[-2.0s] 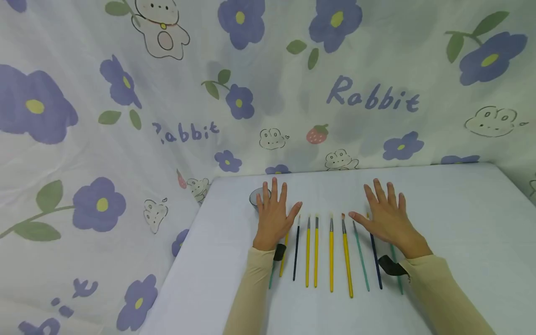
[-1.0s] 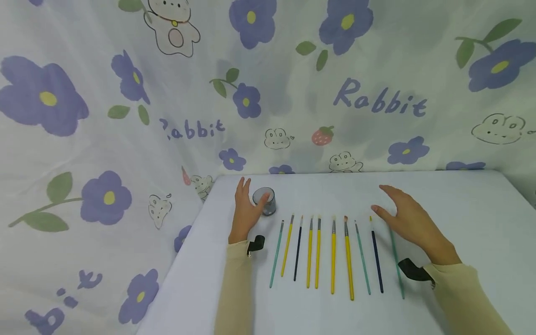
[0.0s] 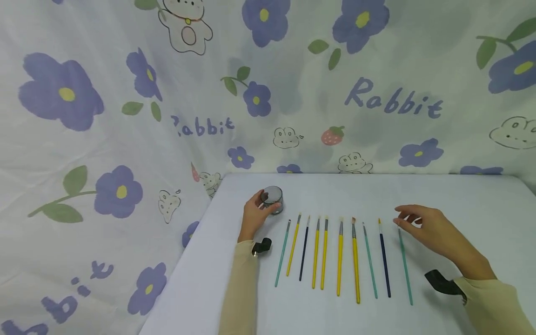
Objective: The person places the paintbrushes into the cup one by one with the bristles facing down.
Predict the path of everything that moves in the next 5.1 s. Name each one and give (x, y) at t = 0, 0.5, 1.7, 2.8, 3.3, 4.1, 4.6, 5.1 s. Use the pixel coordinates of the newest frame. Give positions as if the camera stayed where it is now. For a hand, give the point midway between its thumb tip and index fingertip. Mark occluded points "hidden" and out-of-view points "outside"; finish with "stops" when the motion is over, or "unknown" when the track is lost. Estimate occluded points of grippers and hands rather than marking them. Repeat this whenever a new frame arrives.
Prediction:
teal paintbrush: (405, 263) (405, 263) (408, 264) (397, 256) (389, 225) (360, 184) (338, 173) (316, 172)
right hand: (389, 218) (393, 228) (399, 270) (392, 261) (381, 228) (354, 183) (333, 171) (310, 170)

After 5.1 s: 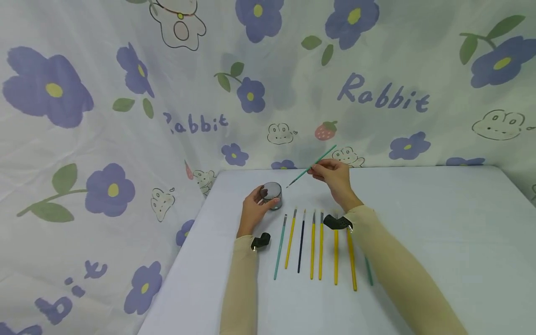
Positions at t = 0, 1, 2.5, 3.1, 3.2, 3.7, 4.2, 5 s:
teal paintbrush: (311, 167) (288, 180) (283, 185) stops
right hand: (305, 165) (280, 179) (333, 203) (360, 229) (362, 233) (368, 250) (372, 259) (376, 258)

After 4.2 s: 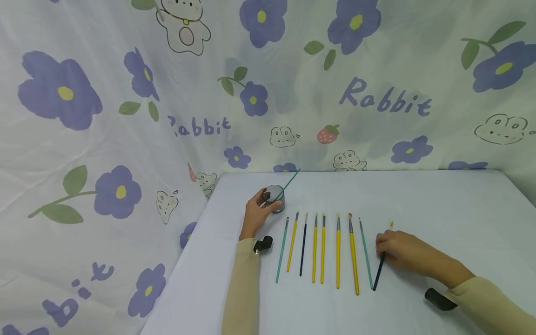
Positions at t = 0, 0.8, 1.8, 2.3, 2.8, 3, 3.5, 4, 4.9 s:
navy blue paintbrush: (383, 256) (384, 257) (386, 220) (384, 206) (371, 192) (361, 189) (341, 185) (324, 179) (294, 178)
right hand: (374, 262) (378, 261) (380, 227) (378, 212) (364, 195) (354, 191) (334, 186) (317, 179) (287, 177)

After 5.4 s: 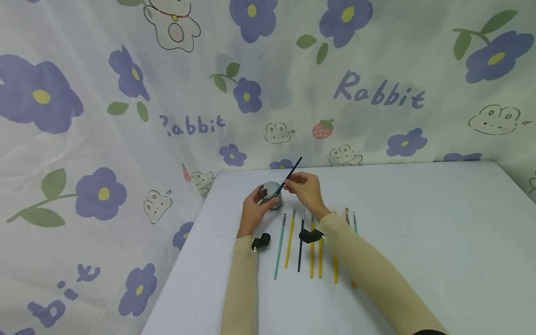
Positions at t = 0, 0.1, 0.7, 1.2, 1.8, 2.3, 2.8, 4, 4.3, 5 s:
teal paintbrush: (355, 223) (355, 223) (355, 223) (355, 223) (355, 223) (355, 223) (355, 223) (365, 261) (366, 263) (359, 244)
right hand: (277, 180) (276, 181) (283, 185) (303, 189) (336, 205) (352, 222) (352, 236) (356, 261) (354, 262) (353, 246)

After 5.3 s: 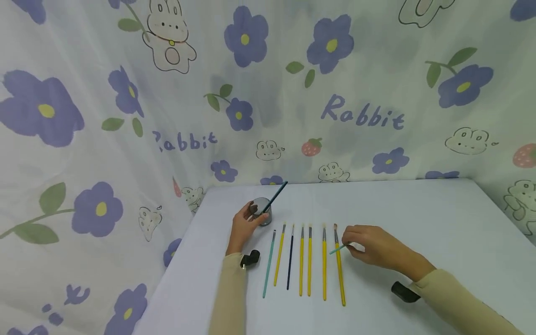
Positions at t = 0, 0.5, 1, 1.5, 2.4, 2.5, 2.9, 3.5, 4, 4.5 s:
teal paintbrush: (347, 245) (337, 230) (327, 217) (315, 205) (302, 191) (301, 190) (294, 190) (282, 193) (277, 198) (272, 201)
right hand: (340, 251) (331, 239) (318, 224) (307, 209) (293, 193) (292, 194) (284, 192) (274, 194) (269, 198) (265, 202)

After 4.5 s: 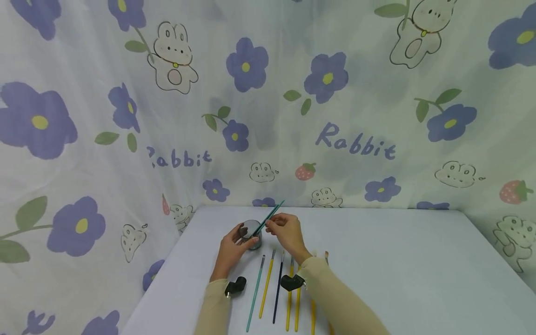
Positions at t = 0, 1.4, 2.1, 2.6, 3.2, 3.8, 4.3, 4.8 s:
thick yellow paintbrush: (331, 329) (331, 329) (331, 329) (329, 306) (334, 307) (342, 301) (332, 277) (327, 259)
right hand: (257, 223) (293, 246) (318, 284) (323, 301) (327, 301) (328, 290) (323, 273) (318, 255)

